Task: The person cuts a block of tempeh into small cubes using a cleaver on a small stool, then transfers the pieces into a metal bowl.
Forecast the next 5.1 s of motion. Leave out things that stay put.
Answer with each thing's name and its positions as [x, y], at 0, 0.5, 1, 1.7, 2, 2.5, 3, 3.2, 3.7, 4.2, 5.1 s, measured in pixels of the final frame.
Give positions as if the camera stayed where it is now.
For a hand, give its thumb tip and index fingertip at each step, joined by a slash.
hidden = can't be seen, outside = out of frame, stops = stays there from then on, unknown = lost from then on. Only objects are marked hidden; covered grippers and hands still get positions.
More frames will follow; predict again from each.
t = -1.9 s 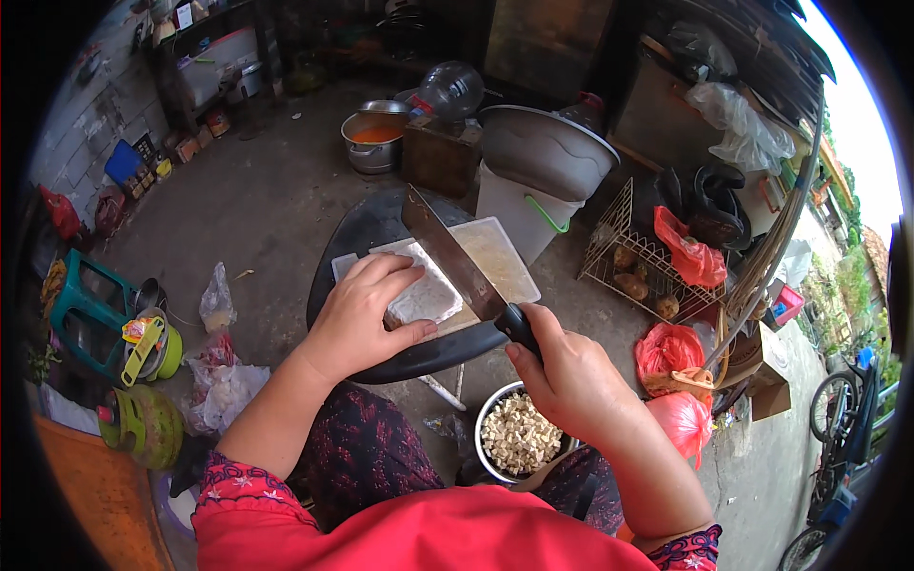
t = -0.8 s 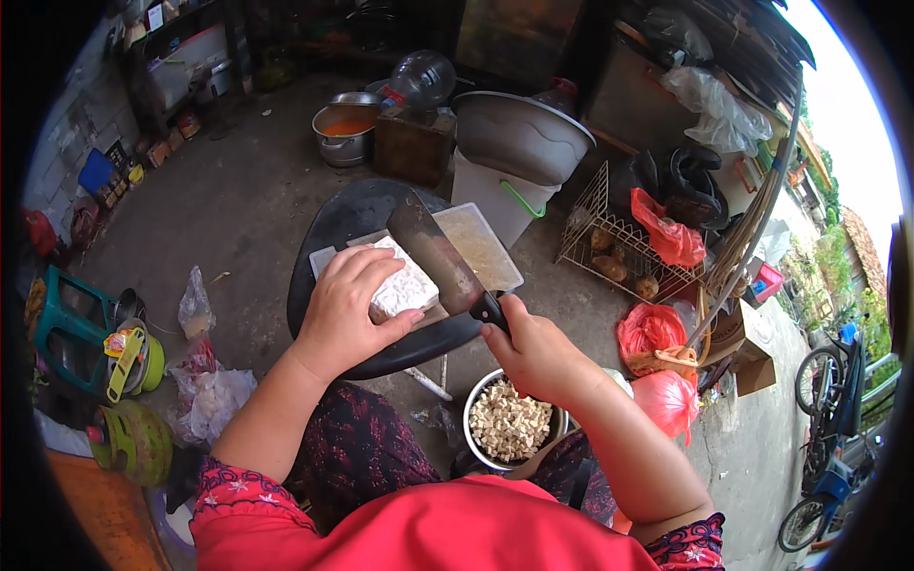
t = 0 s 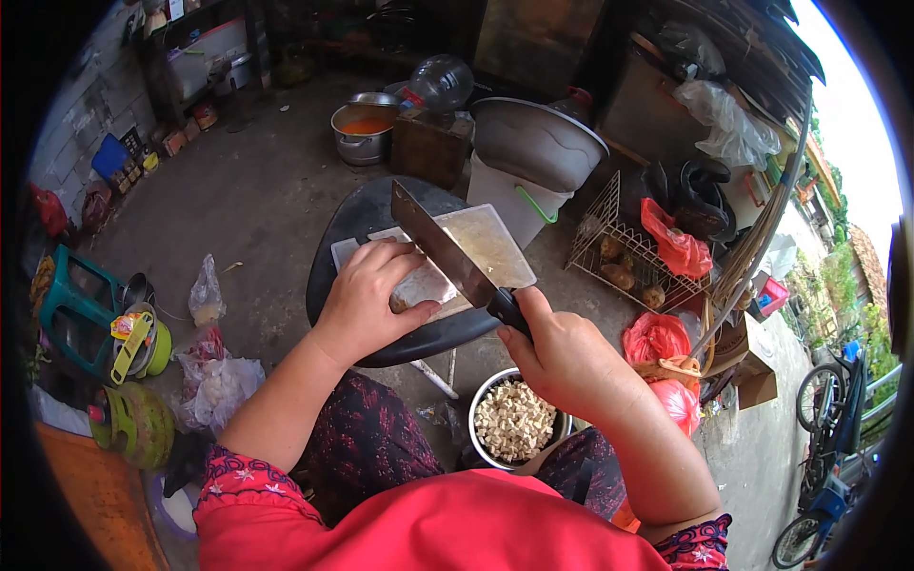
cleaver with black handle: [453, 258] [434, 263] [451, 253] [436, 270] [436, 265] [452, 257] [471, 279] [474, 260] [448, 265] [432, 264] [439, 261]
white tempeh block: [417, 280] [414, 283] [416, 282] [410, 282] [410, 277] [407, 271] [398, 287] [417, 282] [415, 287] stops
left hand: [430, 301]/[423, 259] [425, 297]/[419, 254] [426, 301]/[412, 260] [419, 298]/[411, 261] [417, 296]/[411, 258] [412, 301]/[407, 254] [408, 316]/[397, 250] [425, 308]/[408, 243] [433, 308]/[417, 254] [431, 308]/[417, 256] [424, 306]/[410, 263]
right hand: [508, 331]/[530, 313] [475, 332]/[496, 316] [489, 322]/[510, 309] [483, 334]/[497, 326] [474, 326]/[491, 315] [489, 321]/[508, 312] [512, 350]/[533, 339] [518, 339]/[539, 327] [497, 342]/[520, 326] [471, 341]/[492, 322] [488, 341]/[511, 322]

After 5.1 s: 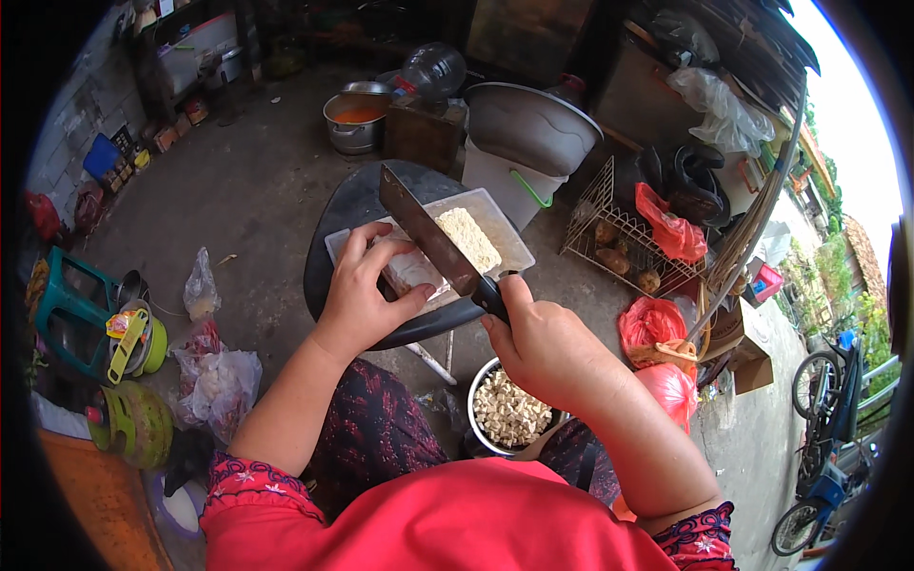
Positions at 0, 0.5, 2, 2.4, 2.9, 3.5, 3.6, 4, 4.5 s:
cleaver with black handle: [438, 241] [420, 245] [584, 237] [585, 269] [515, 238] [537, 224] [550, 216] [485, 230] [490, 218]
white tempeh block: [408, 267] [407, 266] [373, 224] stops
left hand: [423, 288]/[408, 245] [418, 287]/[404, 244] [425, 267]/[485, 218] [441, 270]/[454, 223] [461, 258]/[448, 204] [459, 229]/[441, 201] [462, 218]/[439, 202] [448, 233]/[419, 209] [443, 227]/[420, 211]
right hand: [490, 320]/[511, 301] [462, 317]/[483, 299] [606, 304]/[591, 305] [612, 339]/[600, 338] [539, 310]/[555, 307] [562, 298]/[576, 292] [574, 292]/[585, 288] [519, 289]/[536, 282] [534, 290]/[554, 280]

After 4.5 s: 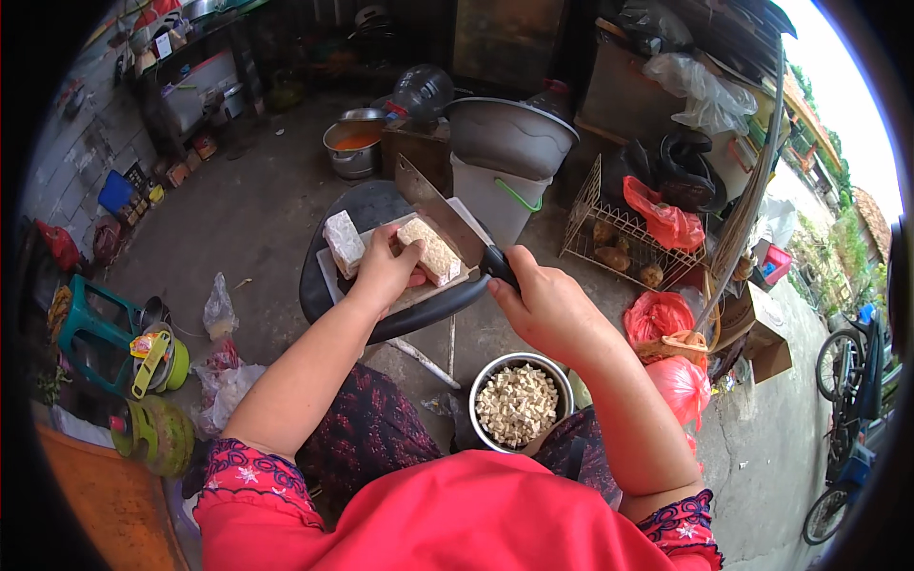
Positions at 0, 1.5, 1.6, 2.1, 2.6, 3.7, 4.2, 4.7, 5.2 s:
cleaver with black handle: [448, 223] [432, 245] [444, 251] [543, 327] [572, 319] [467, 250] [466, 261] [466, 254] [460, 263]
left hand: [421, 237]/[402, 225] [423, 239]/[406, 229] [425, 239]/[408, 228] [401, 253]/[410, 208] [420, 273]/[439, 246] [427, 260]/[425, 235] stops
right hand: [494, 284]/[516, 273] [477, 300]/[494, 289] [489, 308]/[506, 296] [608, 392]/[627, 377] [625, 396]/[638, 383] [518, 315]/[541, 305] [511, 318]/[530, 306] [519, 318]/[542, 308] [504, 320]/[524, 307]

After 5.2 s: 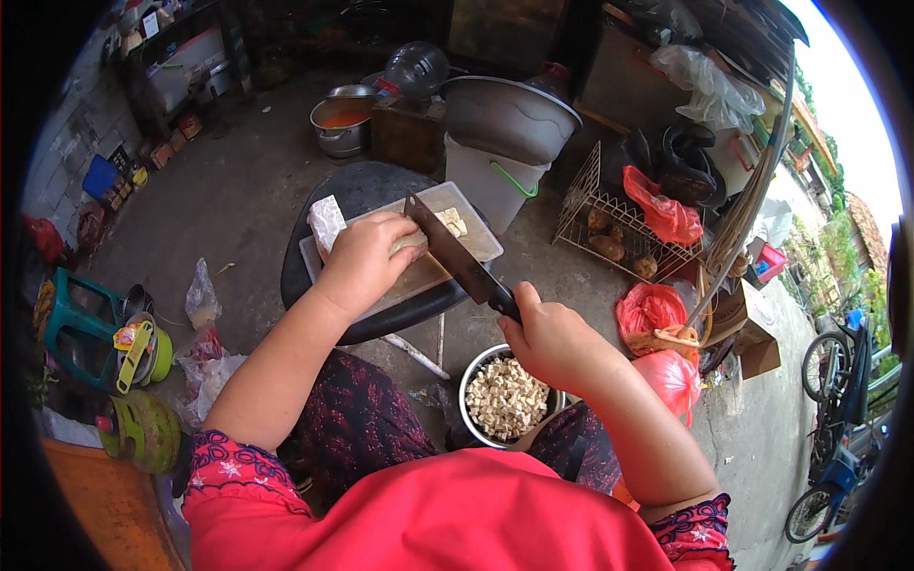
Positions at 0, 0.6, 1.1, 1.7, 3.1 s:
cleaver with black handle: [457, 256] [451, 255] [454, 249] [446, 267] [429, 271]
stack of tempeh slices: [407, 244] [403, 252] [400, 250] [395, 253] [386, 267]
left hand: [415, 247]/[415, 228] [404, 258]/[409, 238] [398, 255]/[397, 232] [397, 261]/[399, 241] [375, 265]/[379, 257]
right hand: [504, 319]/[524, 304] [505, 332]/[529, 318] [515, 326]/[538, 315] [498, 329]/[520, 315] [493, 346]/[519, 333]

